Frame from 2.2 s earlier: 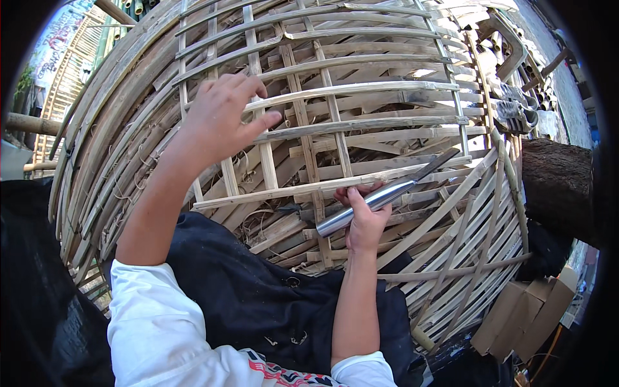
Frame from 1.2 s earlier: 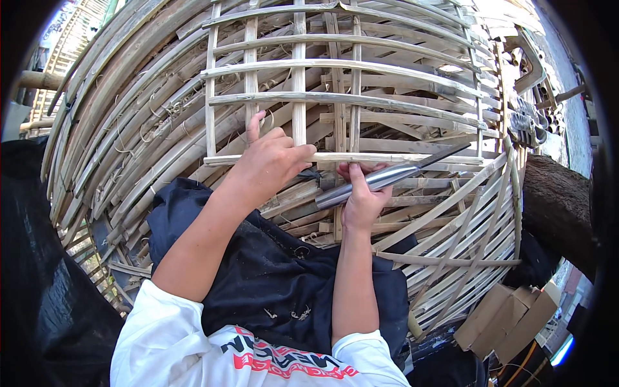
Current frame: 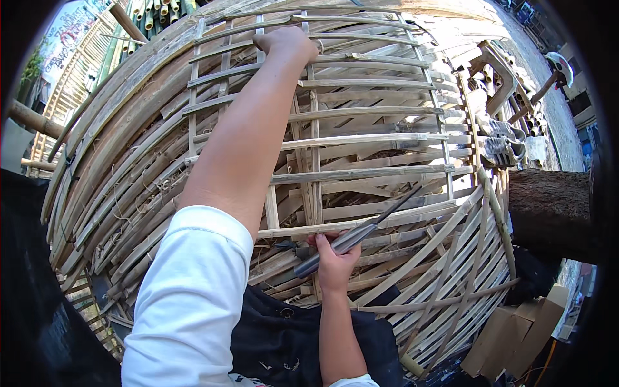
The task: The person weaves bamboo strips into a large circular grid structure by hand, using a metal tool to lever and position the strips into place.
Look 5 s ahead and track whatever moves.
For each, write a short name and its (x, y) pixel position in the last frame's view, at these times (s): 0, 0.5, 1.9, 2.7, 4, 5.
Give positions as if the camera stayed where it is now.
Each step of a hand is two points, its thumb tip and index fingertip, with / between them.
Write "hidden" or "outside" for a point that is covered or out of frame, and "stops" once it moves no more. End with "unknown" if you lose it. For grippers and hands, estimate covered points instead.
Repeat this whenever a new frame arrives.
metal-handled knife: (360, 232) (360, 232) (363, 233) (361, 225) (353, 215) (361, 211)
bamboo lattice panel: (314, 116) (312, 116) (308, 139) (305, 136) stops
left hand: (319, 51)/(289, 38) (314, 49)/(289, 40) (314, 239)/(311, 218) (315, 232)/(310, 226) (308, 225)/(316, 208) (309, 226)/(318, 210)
right hand: (320, 234)/(336, 231) (319, 236)/(333, 232) (326, 232)/(346, 228) (322, 227)/(340, 224) (324, 216)/(332, 220) (335, 210)/(339, 220)

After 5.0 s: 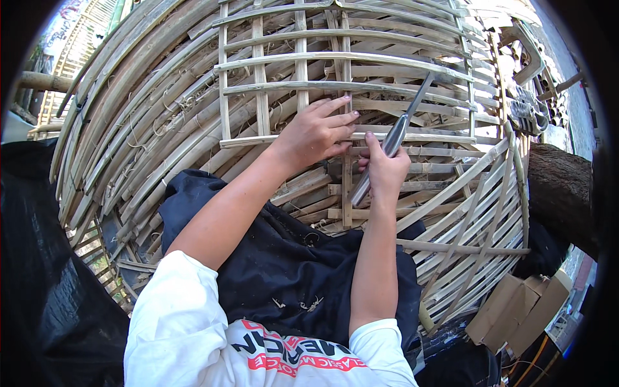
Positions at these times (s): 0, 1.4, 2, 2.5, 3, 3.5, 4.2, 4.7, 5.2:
metal-handled knife: (396, 135) (365, 113) (371, 108) (370, 111) (363, 107) (370, 108) (378, 186) (379, 186) (397, 183)
left hand: (342, 146)/(352, 129) (335, 147)/(347, 129) (339, 142)/(348, 128) (345, 144)/(353, 129) (343, 142)/(355, 123) (347, 141)/(356, 124) (347, 138)/(359, 123) (350, 139)/(359, 124) (354, 139)/(359, 124)
right hand: (369, 131)/(372, 143) (355, 142)/(367, 135) (355, 138)/(369, 131) (362, 139)/(375, 129) (358, 138)/(370, 126) (362, 135)/(375, 126) (371, 206)/(388, 201) (372, 206)/(390, 199) (384, 201)/(400, 197)

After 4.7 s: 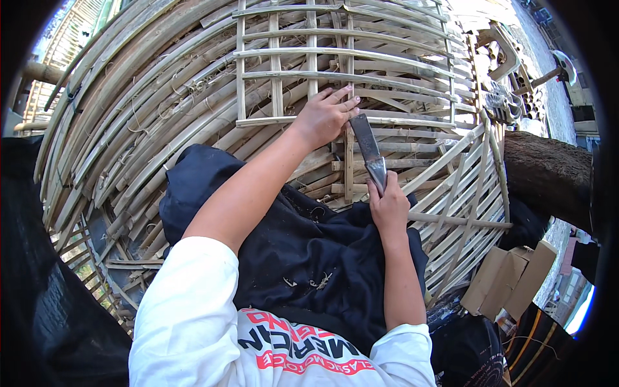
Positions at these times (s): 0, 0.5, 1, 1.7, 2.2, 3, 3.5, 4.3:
metal-handled knife: (375, 164) (391, 162) (398, 117) (391, 116) (378, 113) (376, 121) (375, 120) (387, 158)
bamboo lattice panel: (343, 50) (346, 47) (342, 42) (329, 50) (325, 51) (325, 57) (324, 59) (330, 58)
left hand: (349, 124)/(356, 111) (352, 124)/(356, 111) (352, 124)/(356, 111) (348, 134)/(351, 118) (339, 134)/(344, 117) (325, 144)/(342, 126) (330, 140)/(340, 122) (342, 138)/(347, 123)
right hand: (370, 182)/(385, 176) (381, 177)/(394, 175) (378, 123)/(388, 131) (363, 122)/(378, 124) (355, 123)/(372, 125) (352, 131)/(367, 133) (351, 132)/(366, 134) (366, 168)/(383, 157)

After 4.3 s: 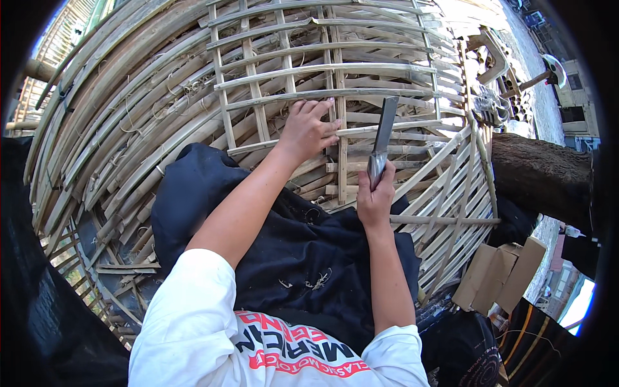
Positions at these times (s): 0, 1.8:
bamboo lattice panel: (323, 62) (322, 39)
left hand: (334, 140)/(338, 125) (329, 112)/(332, 98)
right hand: (358, 168)/(374, 158) (380, 175)/(389, 170)

